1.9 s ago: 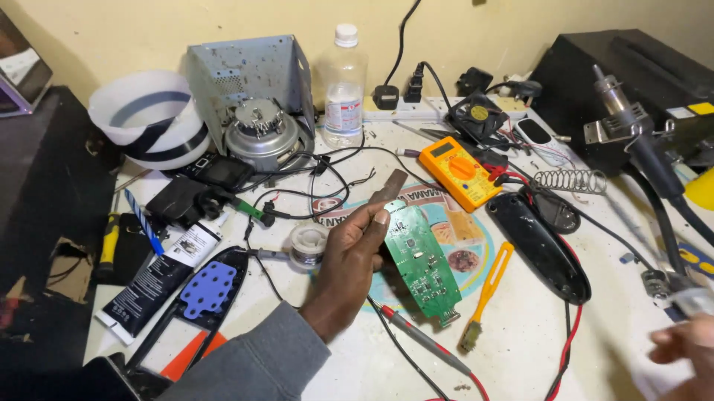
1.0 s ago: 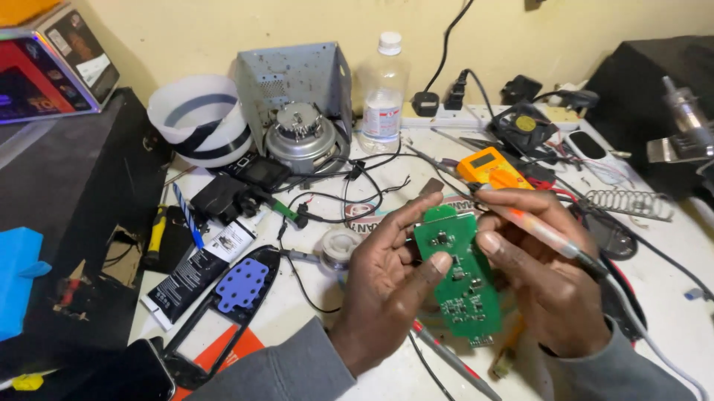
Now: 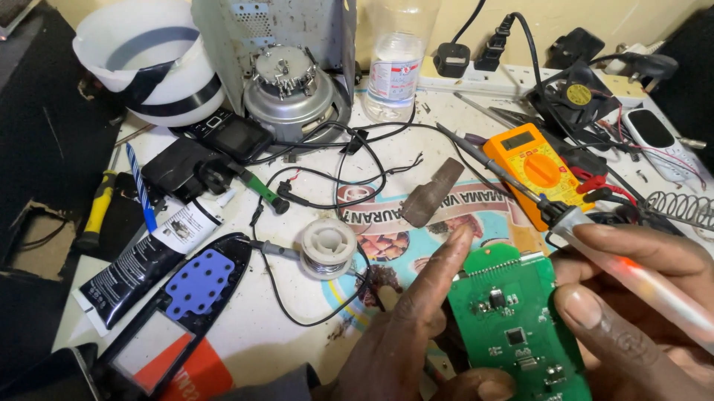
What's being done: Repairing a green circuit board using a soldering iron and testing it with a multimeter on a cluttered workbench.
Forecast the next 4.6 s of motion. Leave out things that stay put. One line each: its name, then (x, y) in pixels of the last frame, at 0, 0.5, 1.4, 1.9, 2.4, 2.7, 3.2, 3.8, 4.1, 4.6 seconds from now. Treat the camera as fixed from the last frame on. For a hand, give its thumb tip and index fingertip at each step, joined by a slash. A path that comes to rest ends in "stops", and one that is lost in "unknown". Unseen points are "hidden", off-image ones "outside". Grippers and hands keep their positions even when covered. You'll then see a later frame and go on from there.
green circuit board: (517, 338) (520, 335) (519, 337) (520, 336) (518, 334) (518, 333) (518, 334) (510, 332) (486, 314) (445, 319)
soldering iron: (571, 225) (567, 224) (561, 226) (568, 226) (561, 225) (560, 225) (558, 224) (551, 224) (589, 215) outside
left hand: (501, 362)/(465, 230) (498, 367)/(469, 227) (504, 372)/(467, 232) (504, 362)/(474, 227) (505, 366)/(476, 227) (507, 367)/(476, 223) (508, 365)/(479, 224) (493, 349)/(472, 237) (470, 303)/(492, 254) (441, 257)/(505, 226)
right hand: (569, 304)/(593, 235) (574, 302)/(587, 233) (572, 301)/(583, 232) (576, 303)/(586, 234) (573, 299)/(582, 232) (573, 296)/(580, 229) (573, 298)/(577, 232) (569, 295)/(569, 231) (634, 244)/(590, 201) outside

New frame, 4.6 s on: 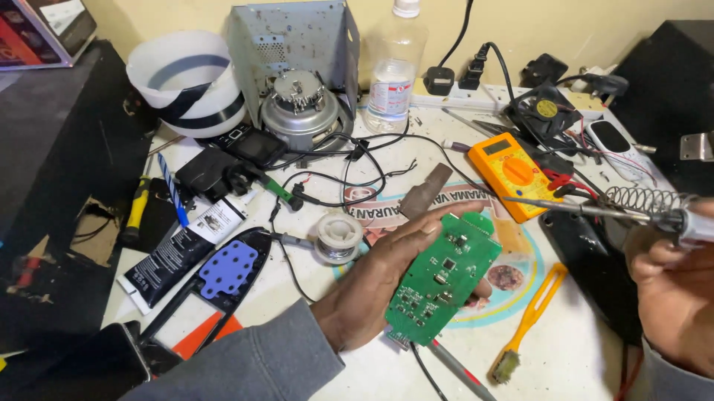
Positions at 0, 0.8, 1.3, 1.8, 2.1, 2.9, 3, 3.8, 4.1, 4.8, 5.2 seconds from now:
green circuit board: (443, 278) (440, 269) (443, 273) (437, 273) (435, 272) (433, 268) (433, 268) (446, 268) (427, 284) stops
soldering iron: (675, 222) (642, 262) (648, 256) (643, 266) (634, 268) (625, 273) (624, 273) (620, 235) (576, 229) (540, 231) (553, 231)
left hand: (438, 226)/(486, 207) (439, 225)/(484, 224) (439, 230)/(486, 236) (438, 224)/(482, 231) (427, 216)/(481, 255) (437, 219)/(476, 260) (439, 218)/(475, 265) (462, 294)/(443, 256) (418, 240)/(412, 234) (419, 223)/(414, 231) (386, 241)/(429, 220)
right hand: (707, 237)/(697, 212) (688, 265)/(664, 248) (686, 261)/(669, 242) (679, 274)/(657, 258) (668, 276)/(646, 260) (659, 286)/(655, 266) (657, 286)/(652, 263) (650, 244)/(641, 226) (585, 229)/(591, 212) (536, 227)/(528, 221) (549, 226)/(560, 218)

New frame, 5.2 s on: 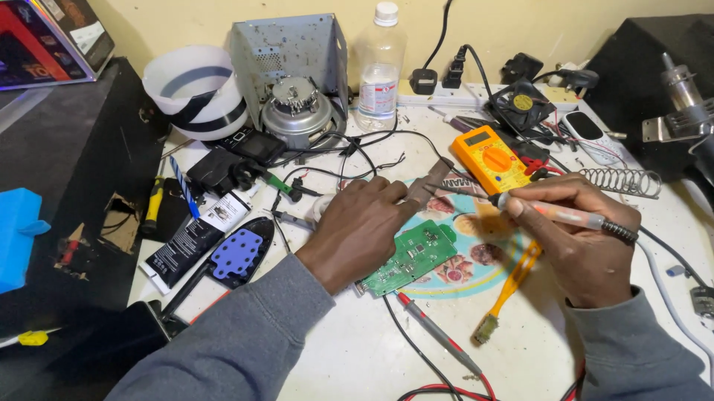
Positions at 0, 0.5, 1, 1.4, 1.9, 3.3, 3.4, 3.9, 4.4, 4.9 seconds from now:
soldering iron: (515, 204) (536, 195) (576, 195) (572, 224) (567, 208) (561, 237) (560, 237) (559, 238) (552, 239) (550, 242)
solder wire spool: (322, 207) (333, 208) (343, 208) (416, 209) (409, 212) stops
left hand: (375, 224)/(414, 204) (382, 230)/(415, 207) (358, 219)/(356, 186) (425, 231)/(442, 187) (438, 225)/(449, 208) (420, 229)/(442, 224) (420, 228)/(440, 222) (426, 225)/(447, 213) stops
right hand: (512, 200)/(521, 192) (529, 182)/(539, 183) (589, 187)/(590, 190) (588, 213)/(595, 217) (592, 189)/(591, 194) (575, 226)/(561, 225) (574, 227)/(560, 226) (571, 231)/(558, 227) (564, 234)/(550, 230) (562, 239)/(549, 233)

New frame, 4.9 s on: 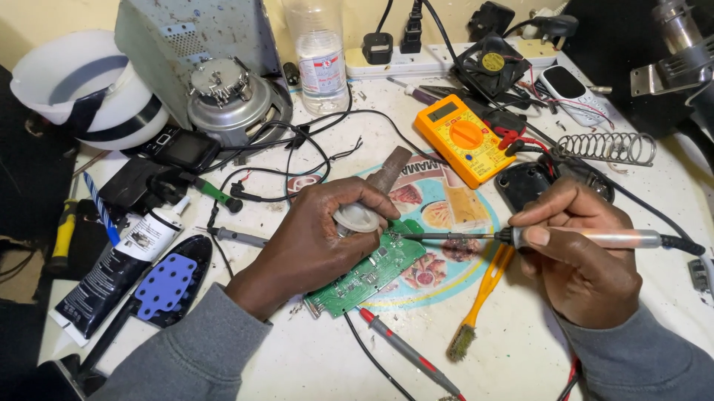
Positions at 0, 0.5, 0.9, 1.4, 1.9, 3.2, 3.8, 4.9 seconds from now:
green circuit board: (370, 271) (370, 271) (370, 271) (370, 271) (382, 256) stops
soldering iron: (522, 236) (523, 240) (521, 238) (520, 241) (520, 240) (502, 262) stops
solder wire spool: (357, 218) (357, 218) (358, 219) (341, 203) (324, 197) stops
left hand: (372, 232)/(396, 219) (376, 232)/(397, 215) (372, 236)/(396, 218) (363, 209)/(373, 191) (399, 275)/(371, 215) (388, 272)/(374, 226) stops
right hand: (536, 233)/(522, 224) (537, 239)/(522, 223) (534, 236)/(521, 221) (533, 238)/(521, 224) (533, 240)/(520, 221) (510, 272)/(503, 250) (516, 261)/(511, 237) (514, 265)/(509, 242)

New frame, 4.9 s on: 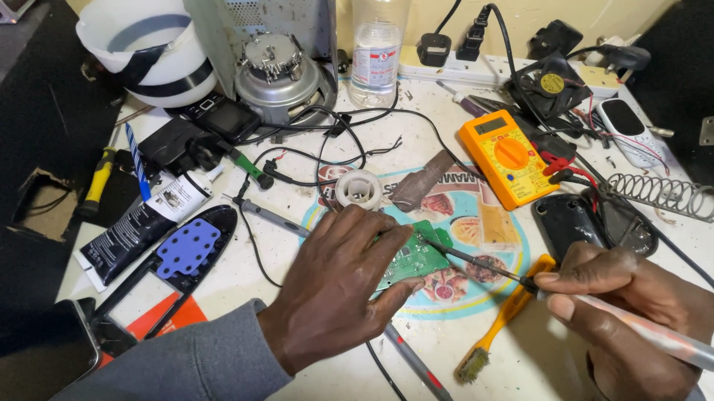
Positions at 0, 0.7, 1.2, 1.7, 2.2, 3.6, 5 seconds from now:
soldering iron: (547, 292) (548, 292) (549, 286) (551, 286) (556, 289) (557, 295) (561, 293)
red and gray multimeter probe: (417, 362) (417, 362) (417, 362) (417, 362) (422, 303) (392, 232) (393, 230)
left hand: (419, 282)/(412, 233) (417, 282)/(411, 235) (304, 154)/(309, 135) (371, 380)/(398, 365) (411, 286)/(470, 281) (403, 236)/(420, 240) (407, 234)/(419, 237)
right hand: (555, 301)/(553, 276) (564, 300)/(557, 274) (559, 284)/(555, 272) (562, 283)/(561, 272) (566, 292)/(561, 266) (574, 298)/(564, 271) (574, 295)/(567, 270)

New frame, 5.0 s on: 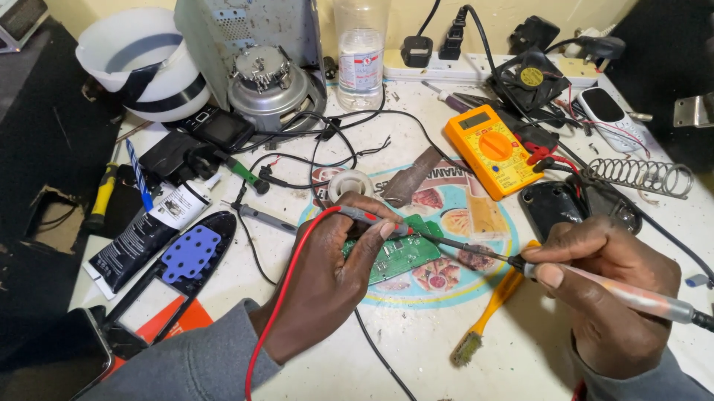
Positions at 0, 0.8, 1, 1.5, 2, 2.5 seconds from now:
soldering iron: (537, 271) (546, 265) (543, 267) (537, 267) (550, 262) (587, 238)
right hand: (548, 271)/(542, 249) (562, 263)/(551, 243) (558, 262)/(548, 243) (549, 263)/(539, 242) (565, 256)/(557, 236) (600, 233)/(594, 225)

